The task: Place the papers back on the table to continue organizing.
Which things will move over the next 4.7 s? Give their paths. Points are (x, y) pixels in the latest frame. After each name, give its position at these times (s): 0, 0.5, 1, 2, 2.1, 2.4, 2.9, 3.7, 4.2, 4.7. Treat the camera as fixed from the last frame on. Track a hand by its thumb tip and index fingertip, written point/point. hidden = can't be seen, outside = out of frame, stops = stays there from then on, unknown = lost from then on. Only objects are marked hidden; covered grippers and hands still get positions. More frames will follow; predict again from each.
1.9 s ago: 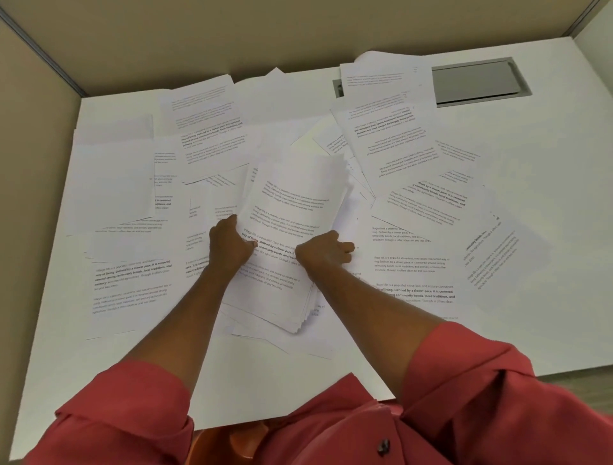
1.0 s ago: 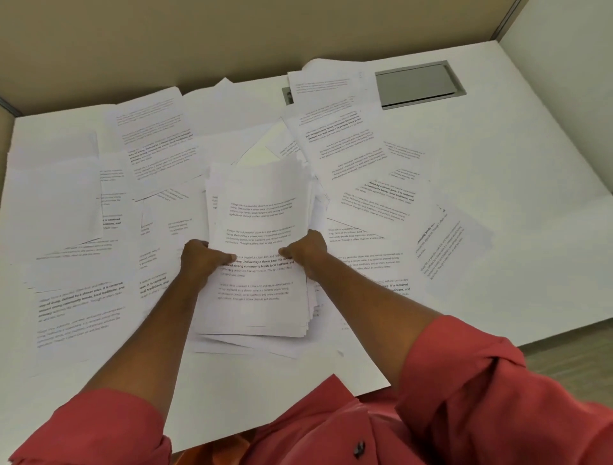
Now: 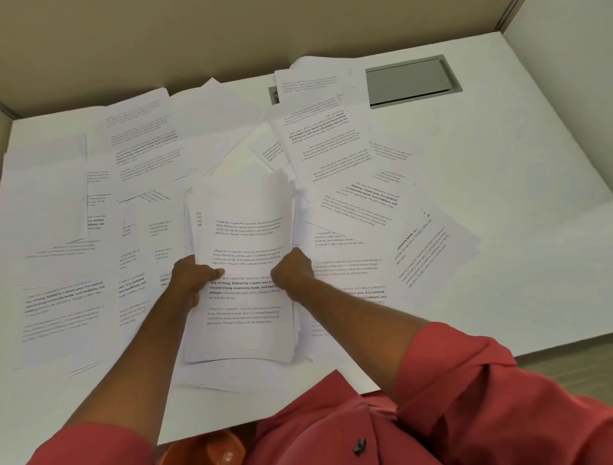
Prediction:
stack of printed white papers: (243, 270) (255, 247) (234, 225) (300, 262) (304, 264) (318, 275) (318, 276) (295, 293) (313, 286) (326, 282)
left hand: (225, 272)/(214, 261) (224, 263)/(223, 245) (208, 249)/(207, 228) (277, 266)/(257, 254) (281, 268)/(259, 256) (290, 280)/(264, 271) (299, 282)/(283, 274) (277, 298)/(270, 284) (285, 289)/(271, 280) (300, 286)/(285, 276)
right hand: (283, 276)/(287, 263) (283, 252)/(306, 239) (259, 216)/(278, 191) (337, 255)/(345, 242) (341, 260)/(354, 247) (352, 266)/(370, 254) (350, 268)/(362, 257) (331, 280)/(326, 263) (359, 277)/(362, 260) (362, 277)/(368, 265)

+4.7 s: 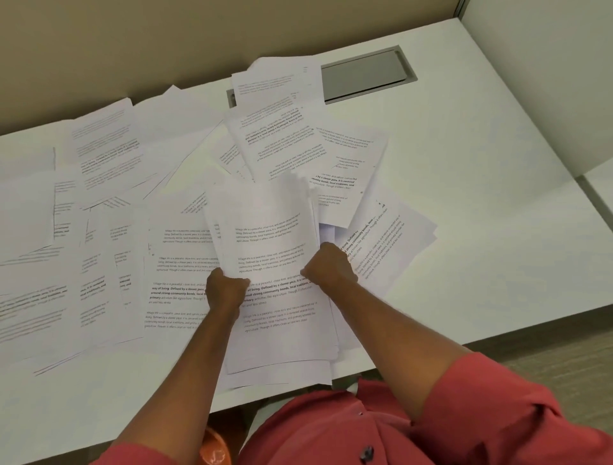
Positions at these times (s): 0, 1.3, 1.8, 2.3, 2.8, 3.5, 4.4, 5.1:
stack of printed white papers: (274, 276) (211, 237) (222, 263) (188, 273) (192, 271) (180, 271) (198, 217) (265, 164)
left hand: (249, 282)/(236, 273) (188, 259)/(191, 237) (193, 268)/(188, 254) (173, 275)/(142, 270) (177, 275)/(154, 272) (172, 277)/(161, 272) (186, 236)/(182, 236) (247, 178)/(226, 184)
right hand: (307, 270)/(316, 258) (215, 222)/(249, 181) (246, 266)/(252, 247) (214, 270)/(227, 250) (222, 266)/(235, 253) (203, 265)/(210, 233) (210, 209)/(216, 190) (280, 145)/(291, 130)

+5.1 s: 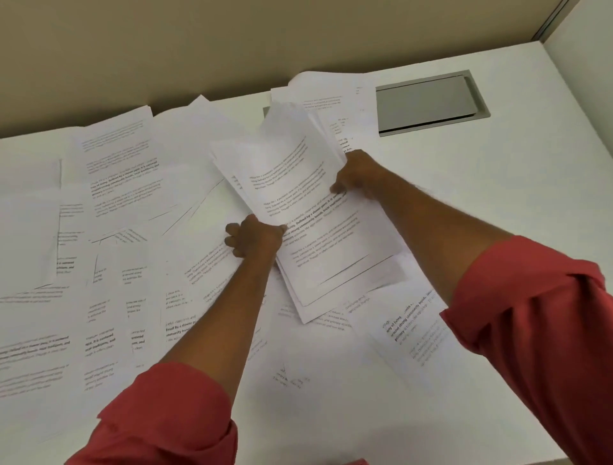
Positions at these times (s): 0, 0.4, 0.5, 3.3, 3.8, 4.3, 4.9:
stack of printed white papers: (308, 209) (327, 187) (323, 187) (337, 268) (326, 277) (326, 275) (314, 271)
left hand: (286, 224)/(259, 227) (295, 206)/(269, 202) (288, 203)/(259, 202) (327, 281)/(298, 282) (308, 287)/(282, 275) (298, 292)/(301, 273) (283, 288)/(290, 267)
right hand: (331, 192)/(342, 170) (355, 169)/(371, 143) (348, 170)/(368, 145) (365, 237)/(403, 221) (368, 276)/(395, 260) (368, 280)/(395, 258) (374, 266)/(412, 270)

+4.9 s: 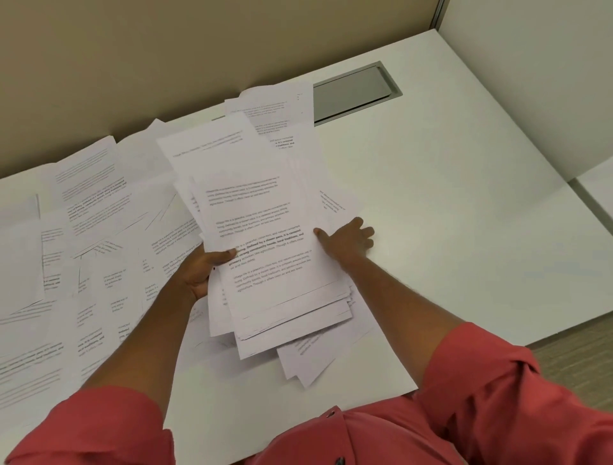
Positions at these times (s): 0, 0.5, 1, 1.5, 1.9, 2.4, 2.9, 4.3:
stack of printed white papers: (266, 240) (243, 230) (249, 258) (239, 256) (241, 257) (241, 258) (229, 254) (246, 259)
left hand: (239, 255)/(243, 238) (206, 250)/(217, 230) (210, 266)/(220, 250) (215, 263)/(219, 251) (216, 263)/(218, 251) (215, 266)/(218, 252) (214, 268)/(216, 252) (219, 263)/(217, 243)
right hand: (318, 229)/(354, 229) (314, 223)/(324, 228) (310, 227)/(314, 228) (288, 229)/(295, 215) (300, 221)/(297, 214) (284, 219)/(284, 214) (254, 205)/(255, 197) (315, 208)/(322, 183)

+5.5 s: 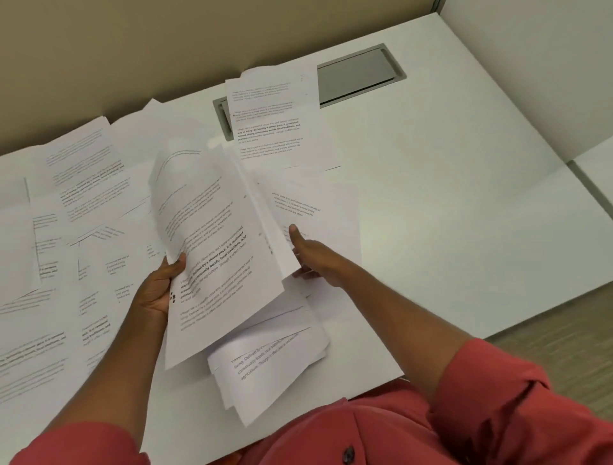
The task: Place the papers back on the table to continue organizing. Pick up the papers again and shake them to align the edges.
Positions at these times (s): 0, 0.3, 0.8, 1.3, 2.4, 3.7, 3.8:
stack of printed white papers: (230, 268) (197, 279) (198, 279) (213, 283) (66, 141) (107, 202) (108, 215)
left hand: (188, 254)/(192, 241) (156, 254)/(159, 242) (154, 258)/(152, 250) (177, 289)/(180, 266) (39, 201)/(10, 183) (78, 248)/(57, 227) (74, 254)/(58, 230)
right hand: (290, 225)/(288, 261) (269, 244)/(278, 279) (269, 238)/(250, 263) (237, 268)/(255, 263) (167, 183)/(182, 156) (166, 231)/(195, 177) (167, 235)/(196, 181)

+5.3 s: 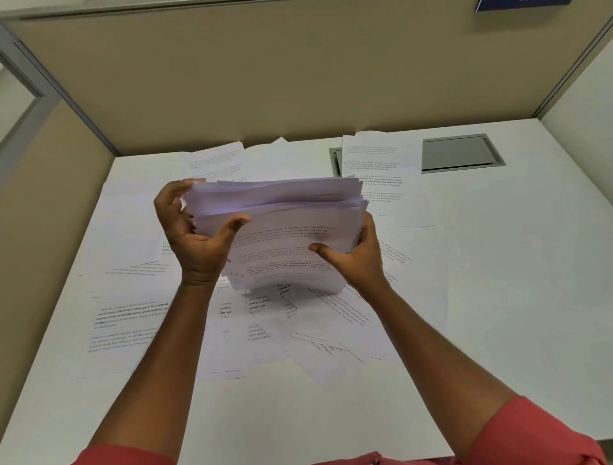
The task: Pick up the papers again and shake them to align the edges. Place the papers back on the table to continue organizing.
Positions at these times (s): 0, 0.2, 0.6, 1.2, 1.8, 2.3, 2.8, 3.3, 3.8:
stack of printed white papers: (281, 233) (284, 231) (282, 231) (290, 225) (312, 230) (303, 283) (296, 327) (303, 332) (356, 274)
left hand: (246, 212)/(194, 174) (256, 220)/(191, 175) (259, 246)/(221, 220) (273, 258)/(249, 234) (279, 256)/(266, 246) (291, 297)/(273, 284) (294, 329)/(291, 325) (294, 340)/(279, 328) (341, 269)/(328, 252)
right hand: (311, 246)/(344, 209) (309, 246)/(340, 209) (311, 249)/(337, 219) (309, 246)/(331, 219) (318, 254)/(329, 240) (312, 278)/(323, 268) (307, 335)/(307, 326) (328, 316)/(330, 313) (375, 282)/(389, 291)

